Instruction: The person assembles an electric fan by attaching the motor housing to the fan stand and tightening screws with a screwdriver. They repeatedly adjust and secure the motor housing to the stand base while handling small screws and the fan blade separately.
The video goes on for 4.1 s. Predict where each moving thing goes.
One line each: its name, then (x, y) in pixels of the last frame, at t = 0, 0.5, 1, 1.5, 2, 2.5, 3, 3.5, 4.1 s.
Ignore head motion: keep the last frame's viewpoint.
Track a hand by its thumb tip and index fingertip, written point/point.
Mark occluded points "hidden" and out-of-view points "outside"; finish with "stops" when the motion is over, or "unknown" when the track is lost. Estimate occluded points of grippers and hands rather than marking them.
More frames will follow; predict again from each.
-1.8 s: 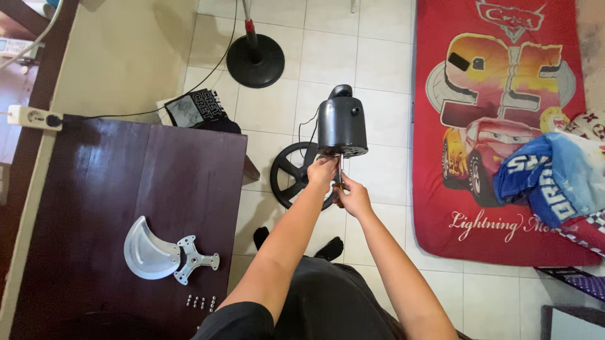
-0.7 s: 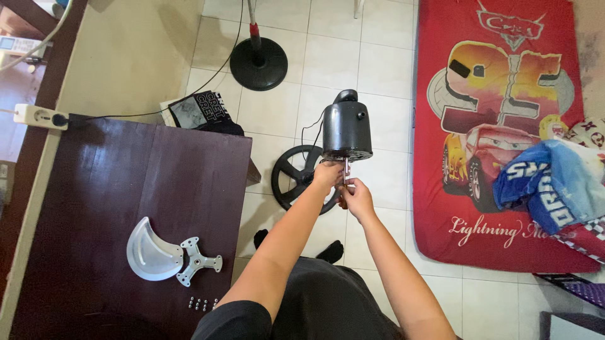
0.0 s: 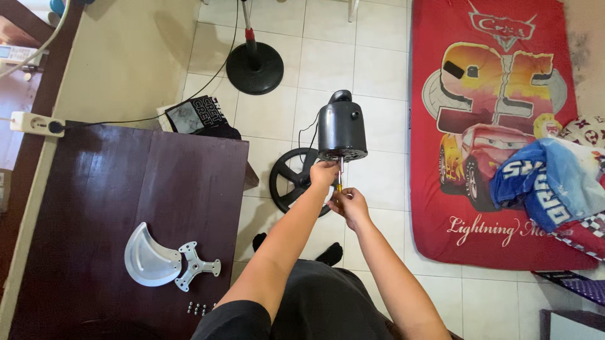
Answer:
left hand: (340, 166)/(338, 164) (339, 171)/(341, 173) (338, 170)/(339, 172) (329, 155)/(340, 116) (324, 158)/(350, 123) (321, 154)/(348, 126) stops

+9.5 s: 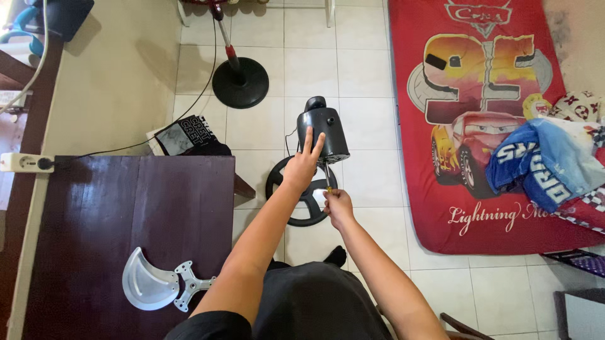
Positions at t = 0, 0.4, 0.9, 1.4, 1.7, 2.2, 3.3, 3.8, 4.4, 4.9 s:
screwdriver with yellow and black handle: (328, 185) (328, 186) (327, 186) (329, 185) (328, 183) (328, 183) (334, 185) (334, 187) (347, 164) (346, 161)
left hand: (306, 165)/(321, 134) (306, 165)/(320, 134) (306, 167)/(319, 134) (304, 165)/(319, 133) (304, 162)/(321, 132) (304, 160)/(321, 132) (321, 164)/(322, 134) (317, 143)/(295, 137) (320, 145)/(306, 146) (320, 152)/(303, 143)
right hand: (325, 190)/(329, 192) (328, 190)/(326, 193) (324, 192)/(327, 194) (331, 188)/(328, 192) (328, 186)/(329, 188) (330, 185)/(326, 193) (328, 187)/(331, 188) (329, 192)/(332, 193) (328, 170)/(347, 146) (329, 165)/(342, 149)

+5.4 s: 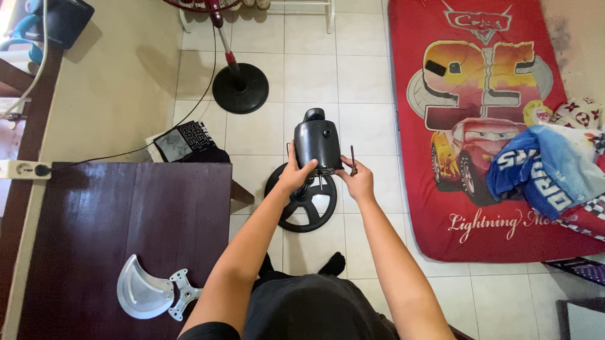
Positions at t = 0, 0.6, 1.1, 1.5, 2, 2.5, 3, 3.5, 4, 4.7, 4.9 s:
screwdriver with yellow and black handle: (354, 162) (351, 163) (351, 164) (351, 162) (347, 178) (325, 195) (324, 195) (325, 192) stops
left hand: (314, 161)/(291, 140) (314, 162)/(288, 138) (315, 184)/(298, 133) (311, 180)/(302, 132) (309, 178)/(299, 131) (309, 176)/(299, 131) (309, 177)/(299, 131) (309, 177)/(299, 131) (309, 177)/(300, 132) (316, 151)/(300, 130) (320, 152)/(288, 135)
right hand: (335, 170)/(342, 156) (335, 173)/(341, 157) (339, 172)/(342, 161) (338, 171)/(342, 159) (343, 185)/(341, 186) (318, 200)/(319, 195) (318, 199)/(319, 193) (317, 197)/(318, 192) (320, 196)/(324, 193) stops

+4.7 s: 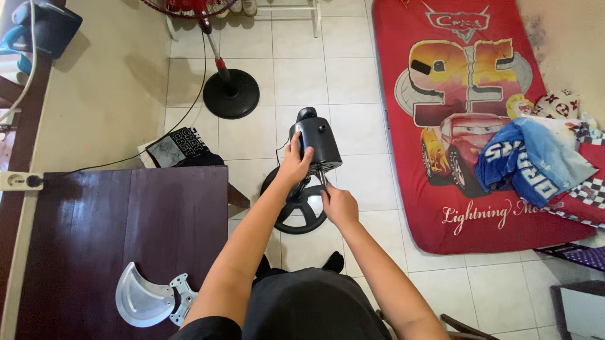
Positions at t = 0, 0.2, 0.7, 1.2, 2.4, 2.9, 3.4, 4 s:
screwdriver with yellow and black handle: (324, 186) (324, 186) (322, 180) (326, 180) (355, 164) (343, 158) (342, 159) (334, 166)
left hand: (313, 150)/(297, 130) (317, 150)/(285, 135) (321, 150)/(287, 140) (321, 152)/(288, 140) (318, 155)/(285, 142) (307, 152)/(295, 153) (301, 157)/(286, 144) (304, 177)/(301, 149)
right hand: (322, 191)/(324, 190) (321, 191)/(325, 190) (322, 184)/(322, 183) (325, 181)/(321, 183) (345, 170)/(348, 175) (335, 161)/(333, 161) (334, 162)/(332, 159) (328, 172)/(329, 158)

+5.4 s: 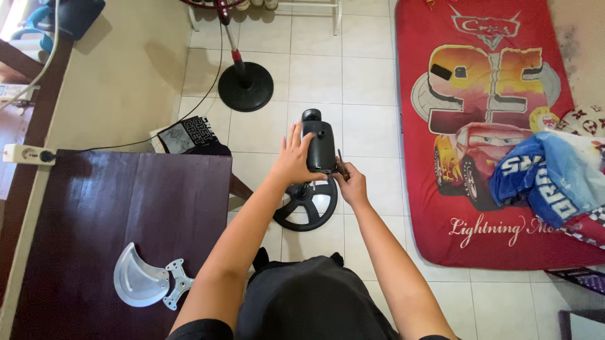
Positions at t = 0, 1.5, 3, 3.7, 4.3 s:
left hand: (324, 177)/(311, 133) (311, 154)/(286, 141) (312, 147)/(293, 144) (311, 149)/(292, 144) (309, 153)/(289, 149)

